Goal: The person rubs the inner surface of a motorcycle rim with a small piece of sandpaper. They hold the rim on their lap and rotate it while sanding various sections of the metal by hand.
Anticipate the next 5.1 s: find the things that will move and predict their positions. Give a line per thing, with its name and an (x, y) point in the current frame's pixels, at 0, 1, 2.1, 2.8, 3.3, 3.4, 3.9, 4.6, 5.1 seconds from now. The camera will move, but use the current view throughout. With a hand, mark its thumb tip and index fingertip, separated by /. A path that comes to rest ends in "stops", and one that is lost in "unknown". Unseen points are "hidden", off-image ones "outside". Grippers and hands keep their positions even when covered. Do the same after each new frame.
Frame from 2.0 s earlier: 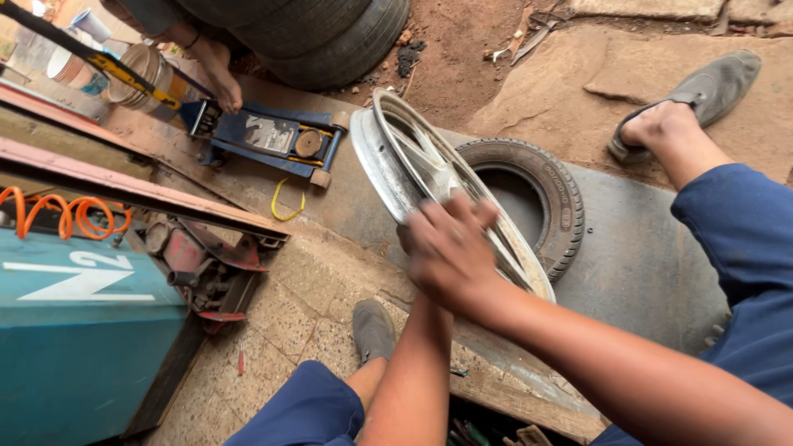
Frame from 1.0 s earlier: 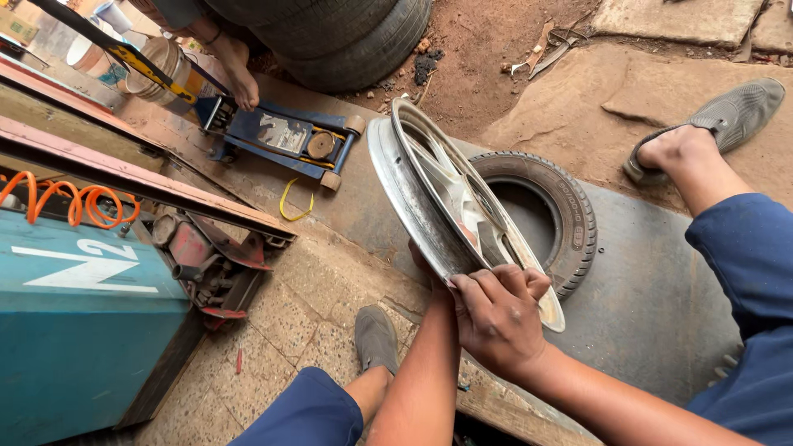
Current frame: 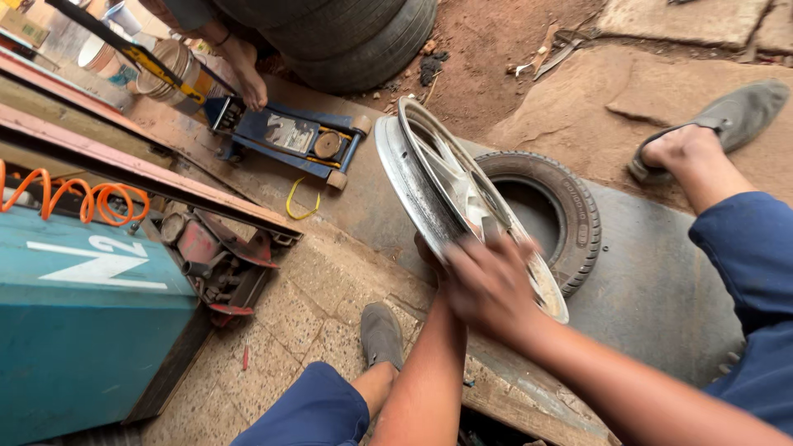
silver motorcycle wheel rim: (466, 216) (445, 205) (448, 203) (466, 212) (460, 206) (455, 196) (460, 205) stops
left hand: (463, 215)/(459, 211) (445, 221)/(450, 217) (451, 213)/(459, 208) (460, 218)/(466, 214) (455, 214)/(461, 209) (460, 215)/(465, 210) (459, 214)/(465, 210) (449, 217)/(457, 212) (452, 219)/(458, 213)
right hand: (452, 271)/(449, 258) (426, 235)/(423, 222) (465, 278)/(455, 258) (480, 310)/(463, 273) (469, 291)/(456, 255) (454, 272)/(440, 233) (448, 266)/(446, 250) (466, 290)/(464, 275) (458, 274)/(452, 259)

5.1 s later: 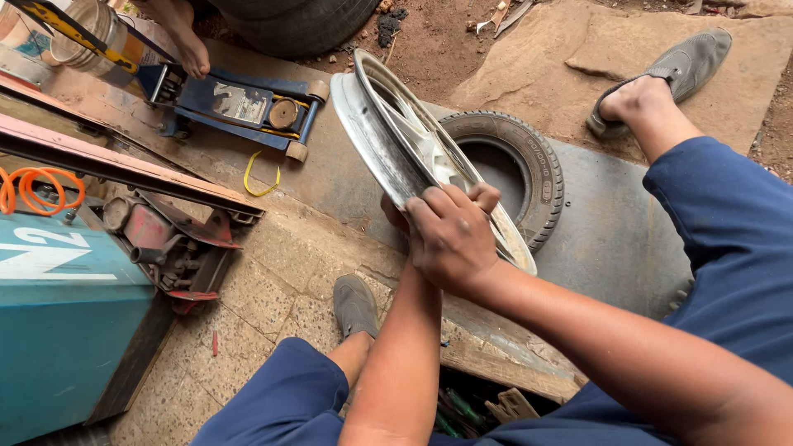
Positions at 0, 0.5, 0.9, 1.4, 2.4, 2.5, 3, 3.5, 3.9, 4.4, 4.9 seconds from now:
silver motorcycle wheel rim: (429, 166) (431, 169) (413, 148) (425, 170) (420, 168) (432, 191) (434, 191) (422, 186) stops
left hand: (420, 183)/(426, 178) (424, 182)/(430, 178) (428, 177)/(436, 173) (375, 136)/(400, 126) (388, 151)/(406, 145) (388, 151)/(407, 142) (381, 157)/(401, 147) (377, 164)/(399, 152) (381, 167)/(404, 158) stops
right hand: (427, 233)/(420, 217) (429, 240)/(425, 221) (405, 204)/(405, 192) (449, 218)/(450, 209) (406, 191)/(414, 185) (384, 157)/(395, 156) (379, 160)/(388, 161) (397, 181)/(394, 181) (377, 172)/(376, 170) (383, 189)/(379, 182) (383, 190)/(380, 187)

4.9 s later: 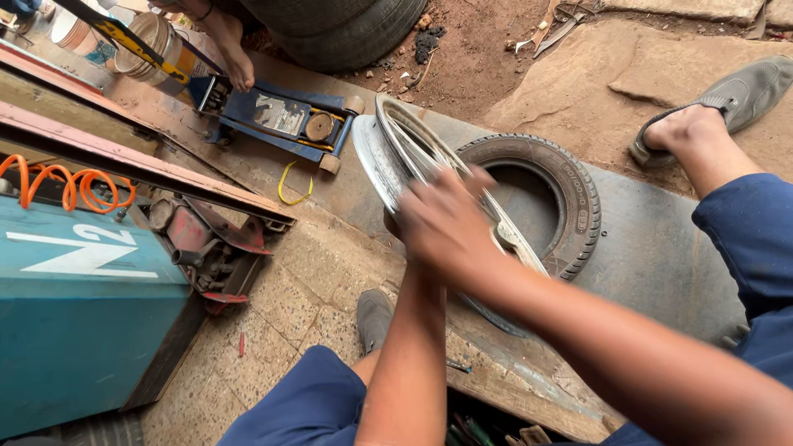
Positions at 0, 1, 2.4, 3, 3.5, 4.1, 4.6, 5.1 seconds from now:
silver motorcycle wheel rim: (446, 208) (441, 200) (435, 197) (451, 226) (456, 233) (459, 218) (480, 194) (480, 155)
left hand: (405, 191)/(427, 186) (403, 189)/(422, 185) (409, 188)/(428, 188) (410, 185)/(428, 187) (412, 184)/(430, 187) (413, 181)/(432, 184) (433, 175)/(453, 183) (426, 150)/(446, 160)
right hand: (410, 218)/(407, 214) (429, 244)/(438, 246) (435, 248)/(434, 247) (387, 189)/(388, 192) (378, 164)/(376, 161) (600, 313)/(591, 303) (604, 289)/(604, 279) (598, 274)/(597, 271)

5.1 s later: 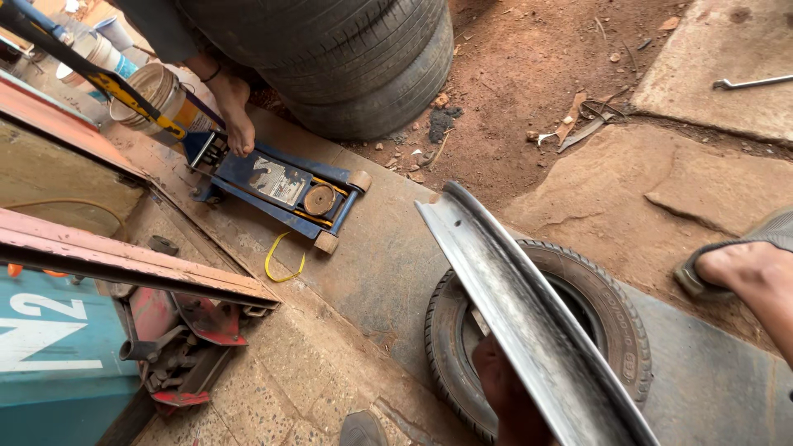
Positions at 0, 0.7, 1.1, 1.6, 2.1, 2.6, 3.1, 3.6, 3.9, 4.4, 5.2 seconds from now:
silver motorcycle wheel rim: (539, 332) (548, 403) (553, 389) (527, 387) (559, 408) (544, 413) (535, 391) (540, 390) (560, 423) (542, 404) (517, 386)
left hand: (465, 308)/(489, 323) (493, 324)/(516, 333) (516, 344)/(521, 323) (451, 321)/(477, 322) (500, 326)/(530, 330) (464, 319)/(501, 320) (457, 318)/(490, 316) (453, 319)/(485, 311) (461, 330)/(498, 337) (455, 325)/(489, 316) (464, 318)/(488, 294)
right hand: (644, 438)/(641, 428) outside outside outside outside outside outside outside outside outside (453, 377)/(430, 355)

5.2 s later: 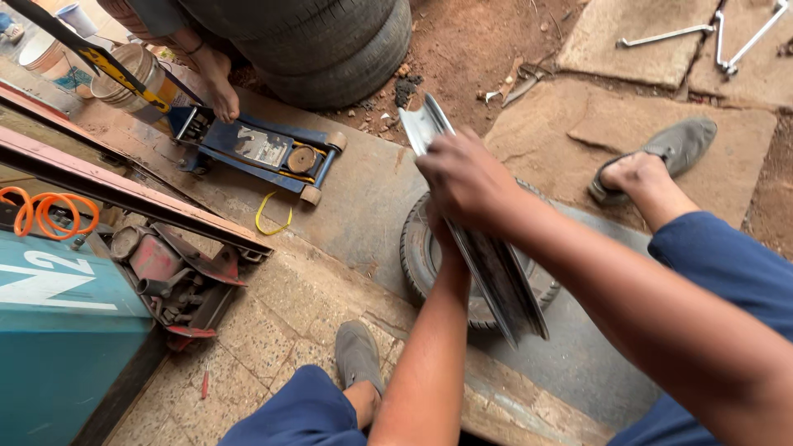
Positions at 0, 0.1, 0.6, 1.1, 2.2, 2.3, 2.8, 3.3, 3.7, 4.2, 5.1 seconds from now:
silver motorcycle wheel rim: (478, 229) (474, 222) (473, 225) (465, 207) (519, 231) stops
small piece of brown sandpaper: hidden hidden hidden hidden (577, 279) (586, 272) (608, 245) (598, 240) (593, 239) (614, 228) (458, 182)
left hand: (438, 195)/(455, 180) (436, 195)/(454, 178) (437, 192)/(458, 182) (441, 187)/(463, 183) (422, 164)/(423, 167) (518, 170)/(518, 185) (611, 239)/(611, 238) (599, 230)/(595, 228) (598, 228)/(591, 227) (613, 253)/(609, 242) (441, 200)/(444, 202)
right hand: (432, 160)/(417, 157) (439, 202)/(431, 188) (440, 197)/(430, 181) (511, 295)/(501, 271) (595, 277)/(582, 260) (601, 273)/(592, 250) (625, 247)/(614, 219) (613, 251)/(602, 247) (607, 254)/(600, 247) (627, 242)/(621, 234) (626, 252)/(635, 255)

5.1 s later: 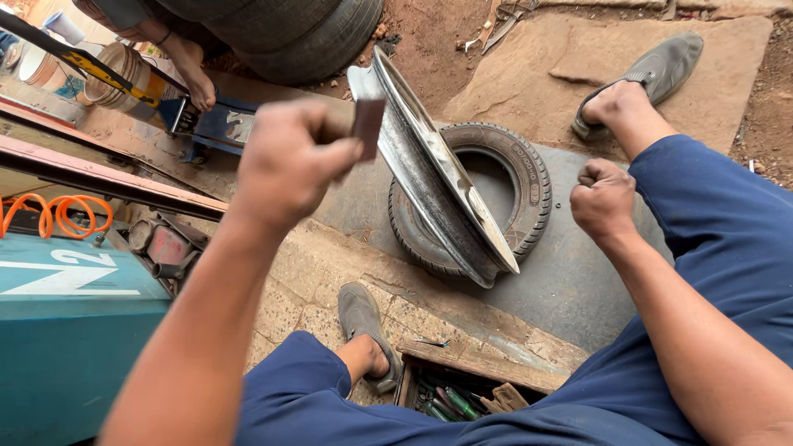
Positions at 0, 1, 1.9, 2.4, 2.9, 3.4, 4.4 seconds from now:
silver motorcycle wheel rim: (434, 171) (434, 171) (434, 171) (420, 143) (406, 158) (402, 154) (425, 187)
small piece of brown sandpaper: (368, 129) (491, 260) (478, 226) hidden hidden hidden hidden
left hand: (353, 149)/(360, 151) (491, 277)/(483, 280) (372, 124)/(381, 159) (418, 192)/(454, 187) (382, 155)/(412, 140) (380, 166)/(395, 147) (397, 165)/(406, 144)
right hand: (586, 186)/(594, 188) (501, 263)/(493, 260) (493, 243)/(482, 226) (442, 226)/(432, 203) (403, 203)/(394, 181) (381, 177)/(379, 160) (373, 144)/(381, 149)

